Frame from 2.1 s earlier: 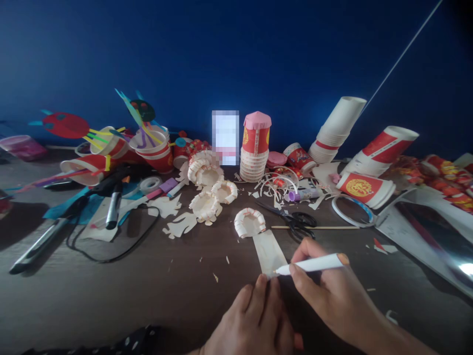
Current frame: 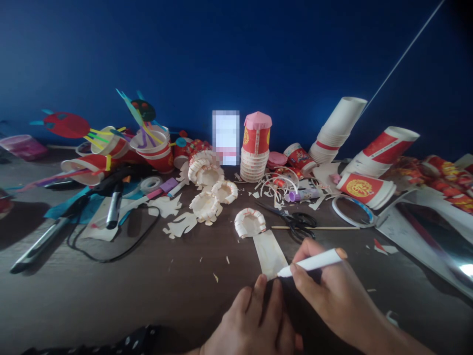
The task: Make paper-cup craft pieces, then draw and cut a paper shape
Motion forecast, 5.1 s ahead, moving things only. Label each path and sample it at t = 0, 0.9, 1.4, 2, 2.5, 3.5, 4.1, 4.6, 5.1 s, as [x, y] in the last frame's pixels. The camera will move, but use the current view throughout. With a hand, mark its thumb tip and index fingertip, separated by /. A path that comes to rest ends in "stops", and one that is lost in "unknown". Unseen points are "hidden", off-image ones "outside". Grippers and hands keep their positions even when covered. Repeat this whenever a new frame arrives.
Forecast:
white marker with orange end: [312, 262] [317, 255] [317, 254] [315, 255] [315, 256] [318, 254] stops
right hand: [293, 261]/[299, 276] [296, 253]/[301, 268] [297, 251]/[302, 265] [295, 252]/[298, 264] [295, 256]/[301, 269] [299, 253]/[305, 267] stops

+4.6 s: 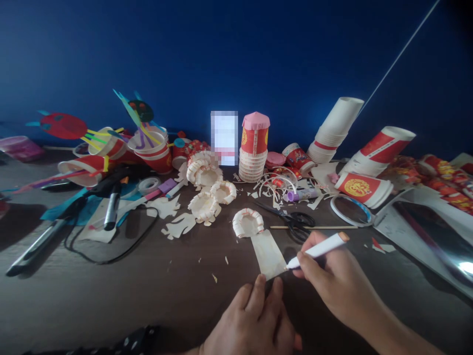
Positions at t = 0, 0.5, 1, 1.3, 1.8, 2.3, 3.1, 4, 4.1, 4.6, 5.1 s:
white marker with orange end: [318, 250] [317, 250] [316, 250] [314, 251] [313, 255] [313, 254] [315, 252] [314, 252] [313, 252] [326, 246] [330, 245]
orange marker cap: [298, 342] [299, 341] [299, 342] [299, 343] [299, 342] [299, 342] [298, 341] [298, 342] [298, 342] [298, 341] [299, 325]
left hand: [288, 324]/[281, 307] [295, 326]/[280, 309] [295, 324]/[281, 309] [296, 325]/[281, 308] [296, 326]/[281, 308] [295, 326]/[282, 308] [296, 326]/[281, 307] [297, 329]/[281, 308] [298, 329]/[281, 308] [297, 328]/[284, 306] [299, 318]/[295, 301]
right hand: [297, 250]/[303, 263] [298, 250]/[303, 263] [296, 250]/[301, 263] [295, 251]/[301, 265] [295, 252]/[300, 267] [294, 252]/[299, 266] [297, 251]/[302, 265] [296, 250]/[300, 263] [296, 252]/[300, 264] [304, 241]/[310, 256] [308, 242]/[310, 253]

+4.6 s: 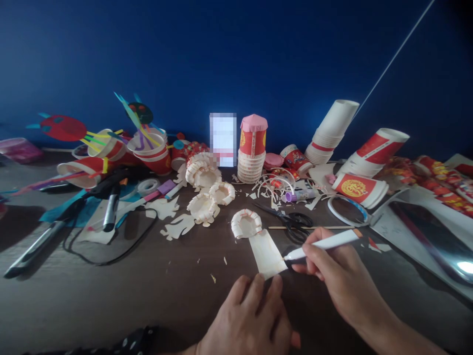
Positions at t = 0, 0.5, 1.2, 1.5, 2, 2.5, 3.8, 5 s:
white marker with orange end: [322, 246] [326, 245] [328, 256] [320, 260] [315, 259] [311, 259] [233, 193] [233, 208]
orange marker cap: [296, 340] [296, 324] [274, 264] [272, 269] [273, 268] [273, 274] hidden hidden
white rectangular paper piece: [267, 253] [268, 252] [268, 252] [268, 252] [268, 252] [268, 252] [268, 252] [284, 227]
left hand: [294, 327]/[282, 305] [296, 317]/[293, 300] [273, 267]/[268, 271] [273, 269]/[267, 276] [269, 272]/[270, 280] [277, 279]/[270, 287] [224, 210]/[221, 219] [243, 221]/[243, 216]
right hand: [301, 241]/[307, 256] [305, 241]/[307, 253] [313, 246]/[309, 262] [300, 256]/[300, 271] [293, 254]/[296, 270] [289, 254]/[293, 273] [287, 249]/[290, 261] [300, 239]/[302, 251]

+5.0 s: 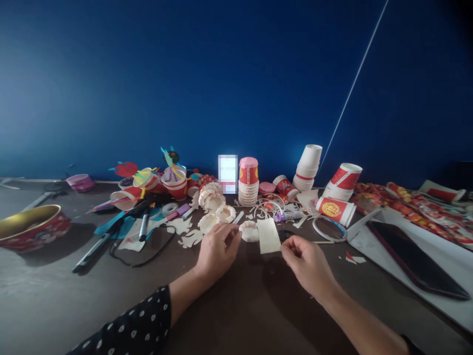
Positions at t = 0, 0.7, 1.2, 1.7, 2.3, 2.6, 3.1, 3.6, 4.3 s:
white rectangular paper piece: [269, 236] [259, 239] [261, 242] [262, 244] [259, 240] [258, 239] [260, 241] [268, 253] [267, 259]
left hand: [240, 232]/[240, 230] [253, 237]/[250, 260] [252, 239]/[250, 259] [252, 243]/[248, 262] [252, 241]/[250, 256] [248, 241]/[250, 253] [249, 243]/[250, 254] [256, 252]/[257, 263] [255, 255]/[255, 263]
right hand: [282, 247]/[285, 257] [273, 252]/[276, 265] [290, 240]/[284, 233] [293, 243]/[284, 230] [293, 243]/[287, 235] [282, 239]/[283, 233] [277, 241]/[280, 231] [274, 244]/[282, 229] [275, 247]/[279, 233]

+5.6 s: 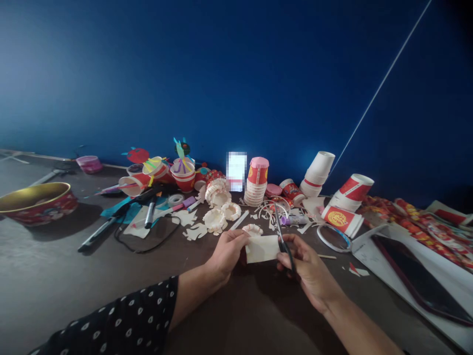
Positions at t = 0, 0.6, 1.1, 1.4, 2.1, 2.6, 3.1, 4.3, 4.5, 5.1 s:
white rectangular paper piece: [262, 248] [265, 238] [251, 228] [248, 228] [250, 225] [252, 225] stops
black scissors: [284, 246] [288, 240] [288, 243] [278, 250] [274, 256] [274, 254] [274, 256] stops
left hand: [251, 241]/[252, 246] [277, 241]/[270, 239] [258, 231]/[254, 226] [256, 231]/[250, 226] [259, 234]/[257, 230] [260, 235]/[258, 232] [260, 236]/[256, 234] [259, 233]/[254, 234] [260, 234]/[254, 236] [261, 234]/[252, 237]
right hand: [276, 252]/[281, 241] [278, 246]/[283, 237] [277, 251]/[287, 245] [271, 261]/[280, 253] [269, 267]/[271, 262] [270, 268]/[271, 263] [270, 269]/[270, 262] [271, 267]/[272, 263] stops

